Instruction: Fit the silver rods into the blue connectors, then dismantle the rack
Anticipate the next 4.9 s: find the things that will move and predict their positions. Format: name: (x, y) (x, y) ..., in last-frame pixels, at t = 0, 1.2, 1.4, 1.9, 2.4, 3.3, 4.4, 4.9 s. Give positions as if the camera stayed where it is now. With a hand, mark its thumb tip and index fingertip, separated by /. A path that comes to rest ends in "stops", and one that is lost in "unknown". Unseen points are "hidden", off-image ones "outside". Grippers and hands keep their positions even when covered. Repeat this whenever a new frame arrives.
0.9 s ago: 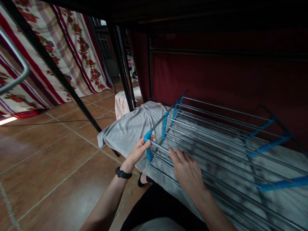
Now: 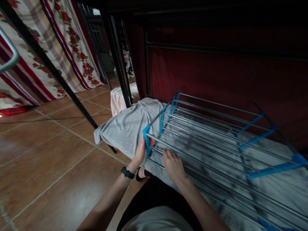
left hand: (142, 137)/(153, 137) (146, 139)/(149, 143) (144, 138)/(146, 136) (145, 138)/(148, 136) (144, 138)/(147, 144) (145, 139)/(149, 136) (149, 135)/(151, 131) (150, 135)/(151, 131)
right hand: (168, 158)/(163, 151) (147, 144)/(149, 139) (145, 143)/(146, 140) (146, 143)/(147, 142) (148, 143)/(149, 142) (147, 146)/(147, 139) (152, 141)/(151, 131) (153, 139)/(151, 130)

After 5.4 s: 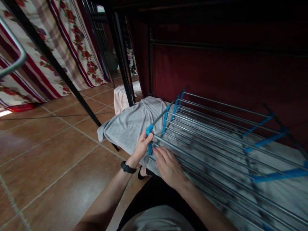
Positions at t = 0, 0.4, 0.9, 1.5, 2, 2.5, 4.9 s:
silver rod: (197, 189) (195, 187) (193, 184) (192, 183) (193, 183) (193, 183) (199, 180)
left hand: (153, 134)/(153, 134) (144, 140)/(147, 137) (150, 158)/(153, 152) (152, 159)/(154, 152) (153, 157)/(154, 153) (153, 156)/(155, 154) (148, 134)/(155, 142)
right hand: (157, 162)/(151, 150) (168, 173)/(162, 166) (170, 170)/(164, 164) (155, 161)/(152, 155) (157, 160)/(153, 154) (156, 159)/(154, 156) (154, 152)/(154, 152)

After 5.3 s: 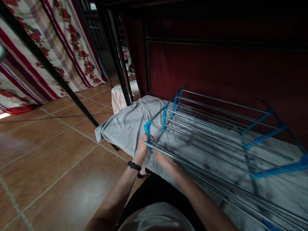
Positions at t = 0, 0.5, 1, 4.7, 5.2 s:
metal shoe rack with blue connectors: (204, 135) (204, 137) (205, 138) hidden (208, 143)
silver rod: (195, 180) (196, 182) (197, 184) (202, 176) (205, 190)

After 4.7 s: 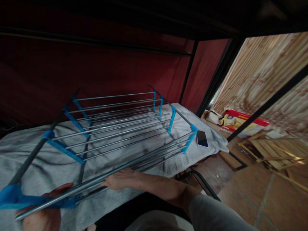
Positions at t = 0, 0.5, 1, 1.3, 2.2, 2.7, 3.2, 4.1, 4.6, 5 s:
metal shoe rack with blue connectors: hidden (128, 141) (128, 141) (128, 140) (128, 141) (121, 140) stops
silver rod: (137, 160) (140, 162) (139, 162) (139, 162) (137, 164) (130, 169) (127, 172) stops
silver rod: (140, 171) (114, 202) (106, 207) (103, 208) (105, 207) outside outside stops
right hand: (101, 188)/(107, 187) (102, 192)/(105, 193) (107, 192)/(110, 193) (106, 193)/(109, 193) (104, 193)/(104, 188) (108, 191)/(99, 188) (105, 179)/(97, 179) (102, 183)/(95, 182) (103, 184)/(93, 185) (97, 187)/(89, 187)

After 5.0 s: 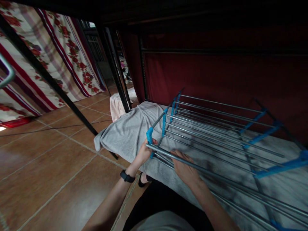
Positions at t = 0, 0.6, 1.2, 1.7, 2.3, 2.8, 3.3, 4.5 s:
metal shoe rack with blue connectors: (203, 139) (203, 140) (203, 140) (202, 140) (202, 140) (202, 139) (210, 138) (207, 139)
silver rod: (204, 171) (203, 167) (203, 167) (202, 165) (202, 165) (202, 162) (213, 165) (213, 165)
silver rod: (212, 192) (212, 192) (212, 192) (212, 192) (212, 192) (212, 192) (212, 192) (230, 192)
left hand: (154, 148)/(155, 142) (150, 143)/(149, 131) (152, 138)/(150, 127) stops
right hand: (174, 159)/(169, 154) (169, 151)/(164, 148) (171, 146)/(169, 143) (171, 146)/(168, 142) (170, 146)/(168, 143) (170, 146)/(168, 143) (185, 182)/(178, 176) outside

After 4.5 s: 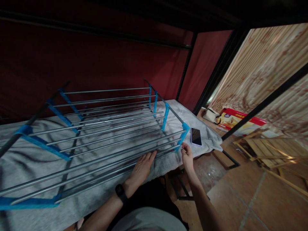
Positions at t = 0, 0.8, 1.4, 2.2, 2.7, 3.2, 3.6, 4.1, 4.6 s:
left hand: (144, 165)/(157, 154) (145, 162)/(156, 151) (145, 161)/(157, 151) (154, 161)/(161, 153) (155, 161)/(161, 154) (155, 163)/(160, 156) (158, 160)/(161, 157) (159, 155)/(161, 151) (151, 162)/(155, 152)
right hand: (182, 150)/(182, 145) (179, 148)/(179, 143) (179, 149)/(177, 143) (180, 150)/(180, 146) (180, 150)/(181, 146) (179, 150)/(181, 147) (178, 149)/(178, 147) (178, 152)/(180, 148) (161, 151)/(161, 151)

